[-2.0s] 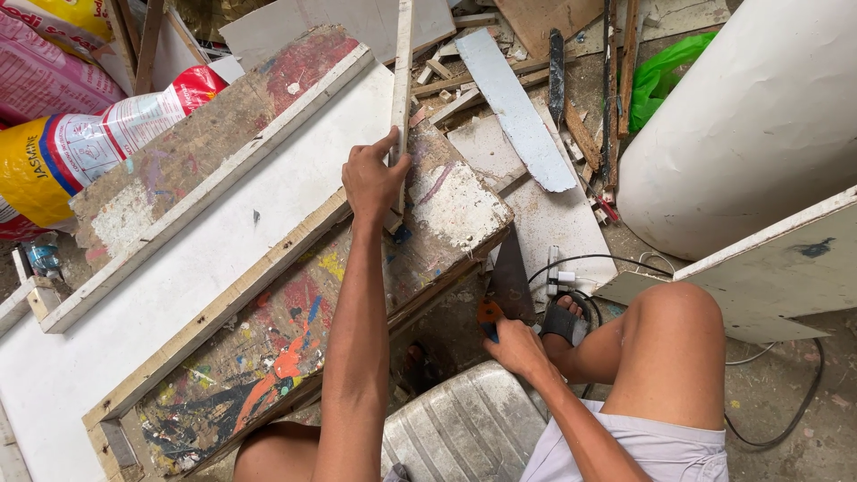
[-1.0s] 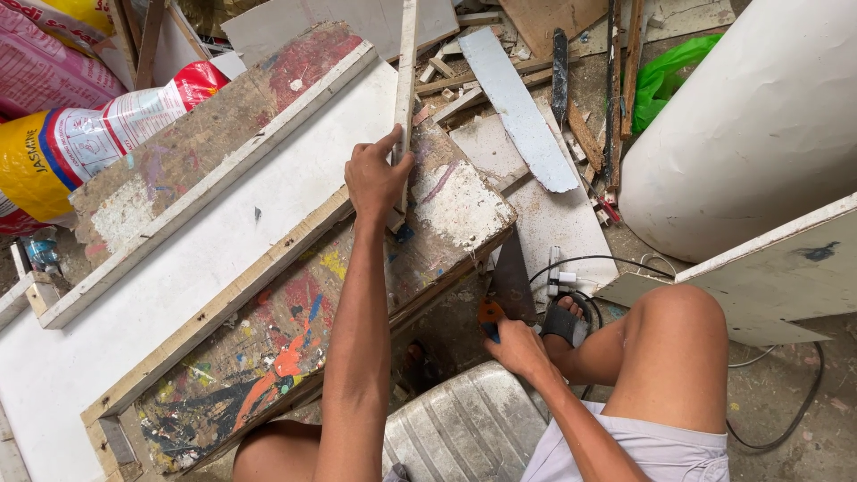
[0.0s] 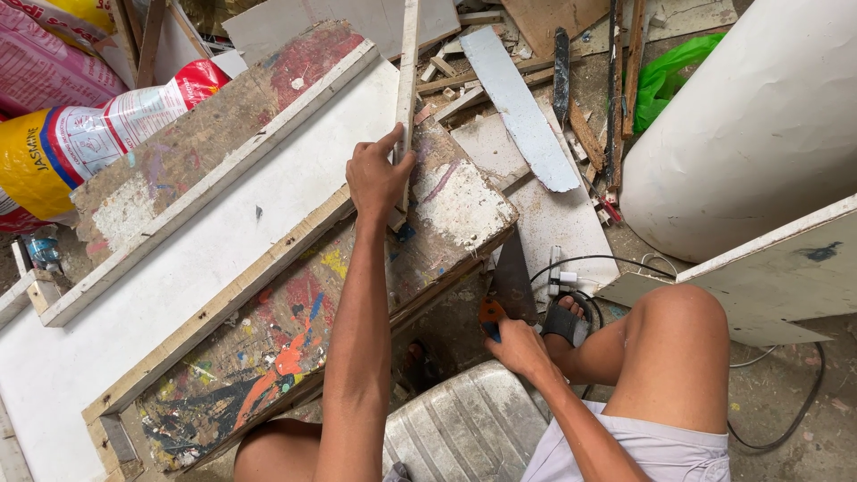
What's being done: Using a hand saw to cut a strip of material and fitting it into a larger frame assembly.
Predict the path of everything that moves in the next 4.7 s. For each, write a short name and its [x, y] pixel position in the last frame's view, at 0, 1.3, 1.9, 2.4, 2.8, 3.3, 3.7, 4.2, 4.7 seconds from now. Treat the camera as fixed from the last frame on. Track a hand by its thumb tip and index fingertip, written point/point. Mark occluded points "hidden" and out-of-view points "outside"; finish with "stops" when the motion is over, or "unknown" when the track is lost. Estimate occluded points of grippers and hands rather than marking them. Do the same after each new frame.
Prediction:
thin white wooden strip: [406, 103] [442, 314] [473, 343] [474, 344] [474, 337] stops
hand saw with orange handle: [506, 289] [584, 199] [519, 207] [509, 206] [509, 212] [514, 204] [510, 189] [512, 225] [526, 265]
left hand: [407, 157]/[398, 130] [499, 210]/[475, 217] [489, 201]/[479, 230] [481, 196]/[477, 221] [478, 177]/[476, 195] [479, 176]/[477, 196] [479, 176]/[478, 199] [482, 180]/[482, 194] [484, 181]/[483, 193]
right hand: [485, 342]/[499, 340] [575, 279]/[574, 301] [536, 285]/[527, 308] [523, 281]/[518, 306] [516, 292]/[515, 311] [525, 287]/[526, 303] [520, 272]/[520, 289] [527, 302]/[521, 324] [536, 337]/[538, 363]

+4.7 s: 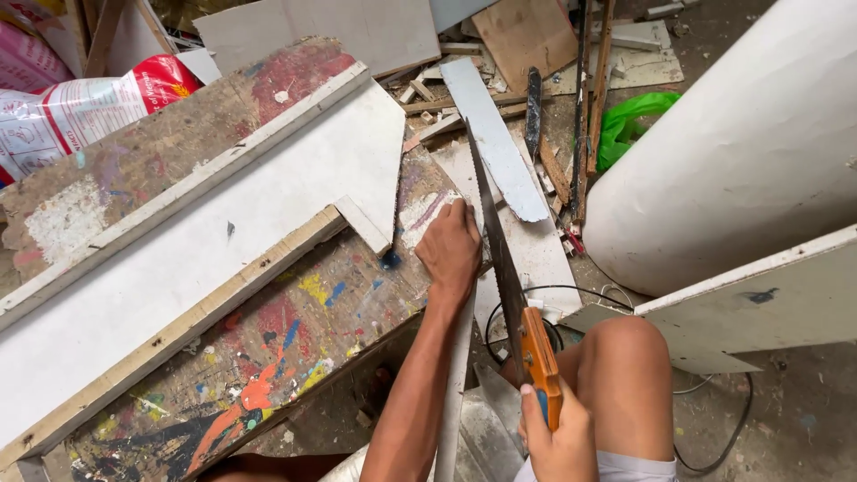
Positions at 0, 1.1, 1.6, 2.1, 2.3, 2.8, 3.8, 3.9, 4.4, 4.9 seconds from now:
thin white wooden strip: [458, 359] [460, 357] [462, 357] [461, 354] [465, 359] [467, 351] [476, 382] [476, 370] [465, 352] [467, 365]
hand saw with orange handle: [513, 295] [494, 202] [507, 244] [519, 297] [488, 201] [488, 177] [505, 274] [527, 335] [529, 343] [520, 334]
left hand: [469, 208]/[467, 220] [468, 202]/[463, 212] [470, 205]/[464, 210] [469, 207]/[467, 214] [468, 207]/[465, 214] [469, 206]/[472, 219] [483, 348]/[486, 378] [481, 349]/[487, 376] [471, 338]/[477, 363] [477, 359]/[479, 384]
right hand: [522, 368]/[523, 394] [516, 273]/[522, 301] [527, 326]/[528, 350] [540, 375]/[543, 408] [512, 283]/[513, 305] [509, 247]/[516, 260] [529, 334]/[528, 281] [550, 398]/[552, 338] [562, 435]/[559, 367] [546, 404]/[546, 338]

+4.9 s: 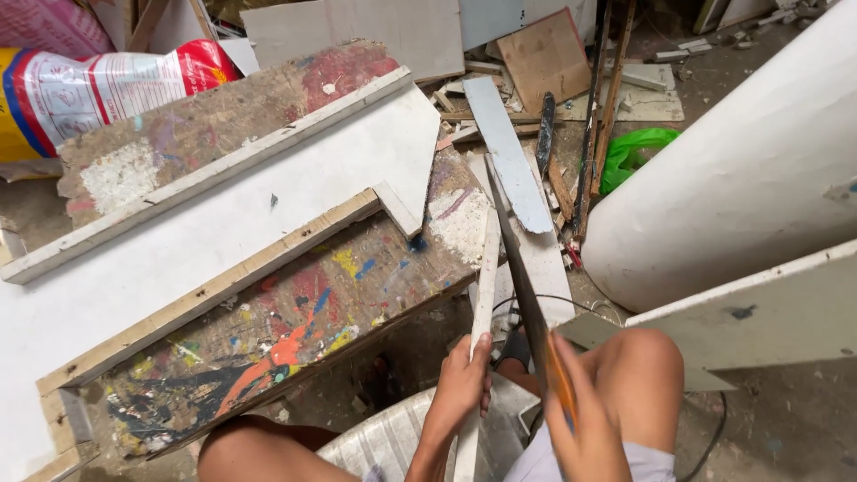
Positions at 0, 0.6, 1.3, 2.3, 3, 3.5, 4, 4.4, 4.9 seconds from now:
thin white wooden strip: [479, 343] [485, 352] [490, 352] [489, 350] [492, 353] [491, 356] [496, 356] [491, 348] [490, 347]
hand saw with orange handle: [533, 315] [518, 252] [532, 287] [510, 215] [556, 356] [521, 247] [508, 217] [552, 346] [512, 219]
left hand: [489, 337]/[488, 361] [494, 354]/[497, 374] [495, 356]/[504, 375] [494, 354]/[500, 373] [496, 355]/[502, 374] [497, 352]/[500, 372] [505, 355]/[508, 376] [497, 346]/[498, 373] [495, 346]/[495, 372]
right hand: [551, 375]/[555, 320] [542, 318]/[543, 271] [556, 348]/[560, 300] [522, 261]/[529, 224] [581, 435]/[592, 387] [540, 296]/[550, 254] [524, 261]/[531, 220] [574, 418]/[587, 369] [522, 277]/[530, 237]

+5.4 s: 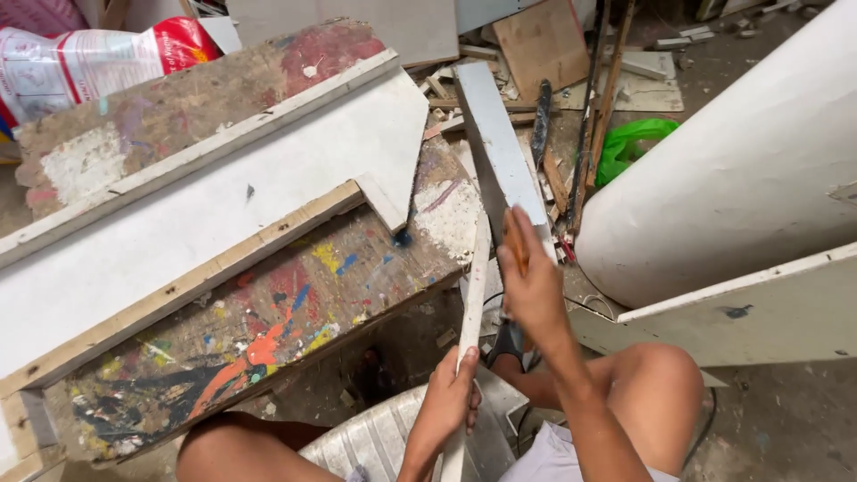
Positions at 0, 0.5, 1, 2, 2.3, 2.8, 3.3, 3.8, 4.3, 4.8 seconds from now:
thin white wooden strip: [470, 341] [470, 350] [477, 350] [469, 355] [470, 354] [470, 349] [471, 344] [474, 344] [476, 365] [449, 363]
hand saw with orange handle: [494, 201] [521, 264] [503, 205] [530, 234] [561, 265] [546, 331] [502, 222] [521, 280] [545, 234] [538, 261]
left hand: [477, 352]/[481, 373] [475, 342]/[479, 368] [480, 349]/[483, 369] [469, 347]/[480, 376] [474, 349]/[480, 378] [473, 350]/[475, 375] [474, 346]/[470, 376] [476, 348]/[479, 372] [476, 370]/[480, 389] [452, 354]/[452, 386]
right hand: [507, 266]/[516, 223] [531, 321]/[544, 278] [510, 243]/[522, 198] [553, 271]/[567, 235] [568, 321]/[585, 275] [570, 395]/[573, 339] [497, 280]/[514, 228] [531, 340]/[545, 292] [551, 283]/[575, 242] [543, 319]/[566, 270]

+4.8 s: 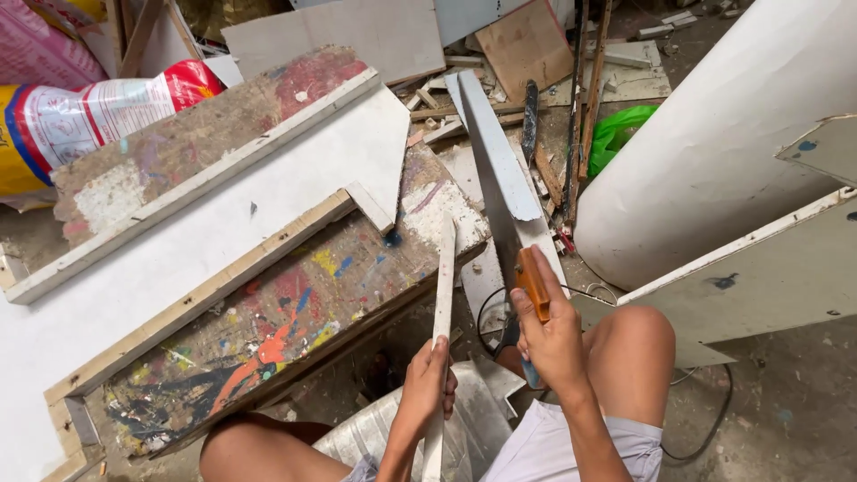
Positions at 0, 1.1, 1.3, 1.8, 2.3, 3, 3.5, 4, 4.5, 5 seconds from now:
thin white wooden strip: [441, 343] [452, 328] [456, 332] [463, 328] [466, 331] [464, 323] [458, 328] [462, 327] [459, 347] [476, 353]
hand saw with orange handle: [509, 238] [474, 225] [475, 207] [515, 315] [482, 230] [507, 272] [477, 198] [476, 192] [481, 203] [527, 288]
left hand: [443, 334]/[445, 364] [458, 334]/[458, 359] [460, 333]/[458, 359] [465, 323]/[469, 349] [468, 322]/[473, 349] [466, 319]/[470, 346] [460, 319]/[464, 348] [465, 323]/[467, 354] [458, 329]/[466, 360] [475, 350]/[484, 375]
right hand: [518, 291]/[536, 245] [485, 284]/[499, 244] [480, 243]/[491, 200] [530, 384]/[541, 332] [482, 277]/[498, 236] [517, 319]/[527, 275] [477, 243]/[491, 199] [480, 228]/[489, 195] [492, 255]/[503, 211] [519, 342]/[544, 285]

